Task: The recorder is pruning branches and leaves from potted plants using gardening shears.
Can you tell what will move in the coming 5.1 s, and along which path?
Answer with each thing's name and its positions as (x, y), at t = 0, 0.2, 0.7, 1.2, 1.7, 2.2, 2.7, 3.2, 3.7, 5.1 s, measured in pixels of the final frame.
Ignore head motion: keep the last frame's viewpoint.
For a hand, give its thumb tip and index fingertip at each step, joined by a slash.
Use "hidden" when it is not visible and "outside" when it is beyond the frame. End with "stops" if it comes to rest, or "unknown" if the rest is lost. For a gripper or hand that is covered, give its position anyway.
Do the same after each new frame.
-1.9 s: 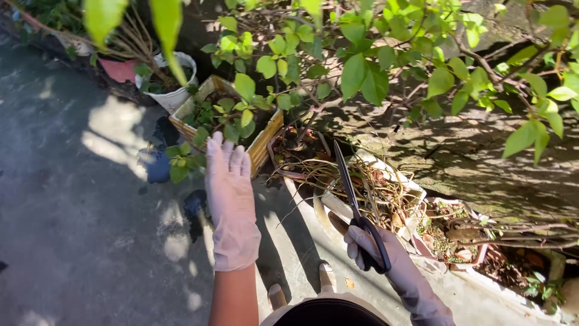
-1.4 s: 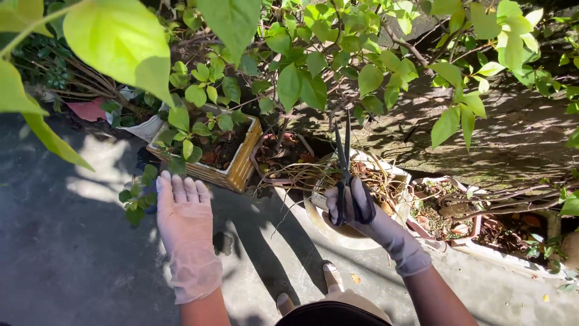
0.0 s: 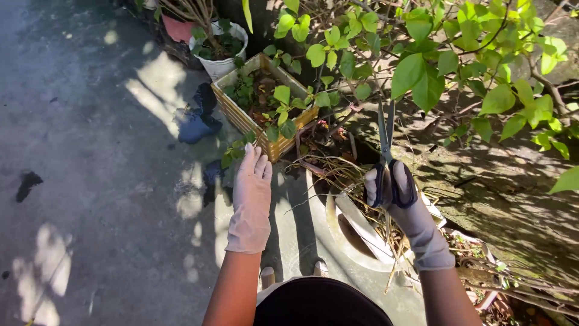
black-handled garden scissors: (386, 156) (383, 137) (382, 129) (389, 160) (386, 168) (377, 181) (402, 204) (420, 214) (400, 204) (416, 204)
long thin leafy branch: (279, 122) (279, 122) (281, 127) (287, 135) (335, 163) (280, 94) (379, 171) (291, 114) (291, 60) hidden
left hand: (247, 150)/(253, 145) (243, 153)/(250, 151) (247, 154)/(251, 150) (257, 166)/(262, 159) (328, 215)/(325, 210) (254, 112)/(253, 102) (378, 230)/(383, 223) (271, 137)/(273, 132) (283, 82)/(283, 83) (396, 75)/(401, 74)
right hand: (402, 164)/(368, 177) (395, 137)/(371, 156) (380, 132)/(372, 149) (397, 168)/(372, 182) (375, 183)/(369, 192) (358, 194)/(349, 200) (382, 231)/(383, 224) (392, 225)/(386, 231) (377, 220)/(378, 220) (400, 217)/(402, 220)

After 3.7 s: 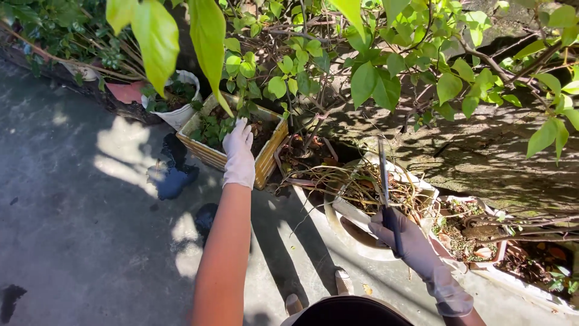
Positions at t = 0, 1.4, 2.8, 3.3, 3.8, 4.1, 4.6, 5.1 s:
black-handled garden scissors: (386, 204) (401, 195) (384, 195) (381, 202) (380, 202) (374, 207) (434, 130) (447, 151)
long thin leafy branch: (242, 100) hidden (277, 62) (280, 57) stops
left hand: (242, 121)/(242, 121) (342, 84)/(346, 81) (330, 79)/(339, 79) (337, 81)/(335, 69) (316, 112)/(323, 102) (313, 113)/(328, 111) (260, 157)/(270, 152) (268, 163)/(280, 159)
right hand: (371, 227)/(373, 226) (391, 212)/(394, 214) (372, 207)/(372, 210) (370, 216)/(370, 217) (369, 215)/(369, 217) (363, 221)/(363, 223) (441, 150)/(410, 159) (454, 169)/(418, 177)

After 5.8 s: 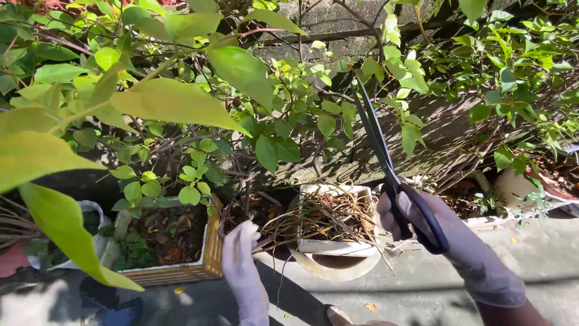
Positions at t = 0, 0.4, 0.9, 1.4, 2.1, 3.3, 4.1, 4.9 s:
black-handled garden scissors: (391, 177) (426, 150) (424, 118) (402, 129) (334, 88) (330, 95) (277, 202) (233, 195)
left hand: (245, 231)/(249, 223) (351, 121)/(339, 112) (344, 82)/(335, 79) (329, 99)/(322, 97) (299, 173)/(306, 174) (272, 187)/(279, 185) (244, 184)/(243, 171) (266, 209)/(223, 186)
right hand: (406, 199)/(385, 207) (447, 172)/(444, 177) (454, 138)/(444, 143) (422, 146)/(417, 160) (338, 77)/(328, 116) (351, 94)/(333, 128) (294, 217)/(273, 240) (249, 215)/(243, 228)

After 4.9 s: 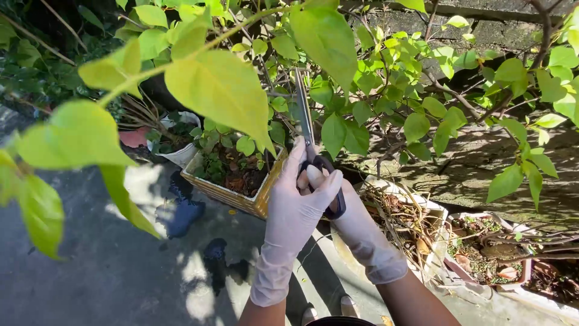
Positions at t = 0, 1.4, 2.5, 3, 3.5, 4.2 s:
black-handled garden scissors: (311, 152) (323, 136) (407, 229) (460, 260) (426, 253) (277, 263)
small sprig with green leaves: hidden hidden (343, 127) (403, 223) (401, 213) (351, 241)
left hand: (335, 176)/(306, 140) (330, 153)/(321, 126) (345, 156)/(341, 140) (382, 214)/(375, 197) (396, 225)/(387, 213) (275, 211)/(278, 203)
right hand: (316, 176)/(306, 184) (335, 150)/(320, 167) (411, 249)/(389, 260) (461, 288)/(436, 290) (444, 284)/(423, 282) (278, 296)/(274, 289)

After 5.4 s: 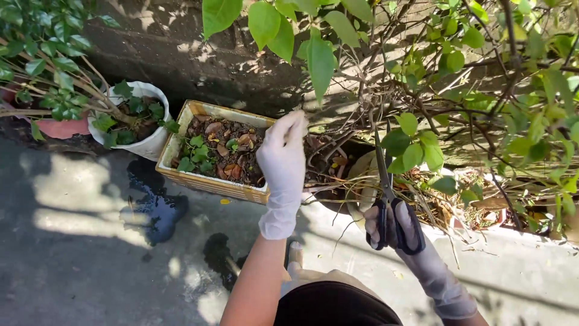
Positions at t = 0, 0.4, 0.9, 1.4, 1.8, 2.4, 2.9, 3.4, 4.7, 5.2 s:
black-handled garden scissors: (387, 190) (378, 155) (377, 138) (405, 151) (385, 124) (376, 121) (377, 115) (373, 114) (346, 151) (350, 190)
left hand: (301, 121)/(298, 112) (276, 135)/(278, 133) (276, 133)/(281, 131) (278, 133)/(282, 133) (277, 131)/(282, 133) (281, 136)/(284, 136) (286, 129)/(289, 132) (409, 138)/(401, 127) (348, 111)/(329, 107) (344, 95)/(345, 86)
right hand: (406, 202)/(368, 213) (398, 172)/(380, 185) (394, 155)/(380, 155) (431, 174)/(423, 172) (407, 159)/(397, 144) (387, 144)/(375, 142) (395, 132)/(384, 142) (402, 143)/(395, 142) (345, 153)/(340, 172) (354, 197)/(335, 209)

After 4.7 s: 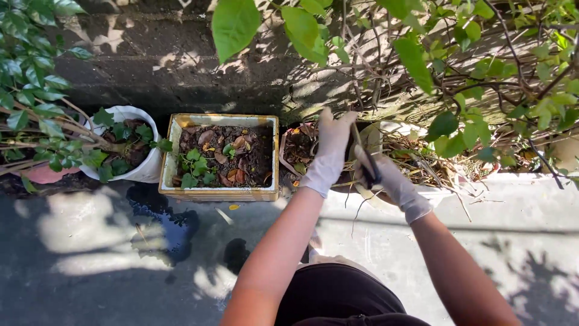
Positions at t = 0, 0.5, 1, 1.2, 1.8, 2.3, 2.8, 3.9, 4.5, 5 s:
black-handled garden scissors: (360, 149) (377, 189) (396, 134) (390, 111) (396, 112) (383, 212) (390, 207) (394, 191) (355, 135) (362, 142)
left hand: (358, 110)/(332, 107) (346, 92)/(345, 82) (344, 90)/(346, 83) (357, 93)/(360, 85) (377, 94)/(375, 101) (310, 159)/(310, 162) (359, 116)/(359, 113) (379, 83)/(378, 90) (323, 137)/(330, 138) (306, 168)/(314, 167)
right hand: (361, 152)/(357, 171) (383, 196)/(365, 211) (414, 139)/(375, 163) (405, 104)/(369, 130) (414, 118)/(378, 140) (390, 220)/(380, 238) (393, 220)/(379, 232) (404, 200)/(381, 212) (343, 131)/(334, 144) (350, 138)/(347, 143)

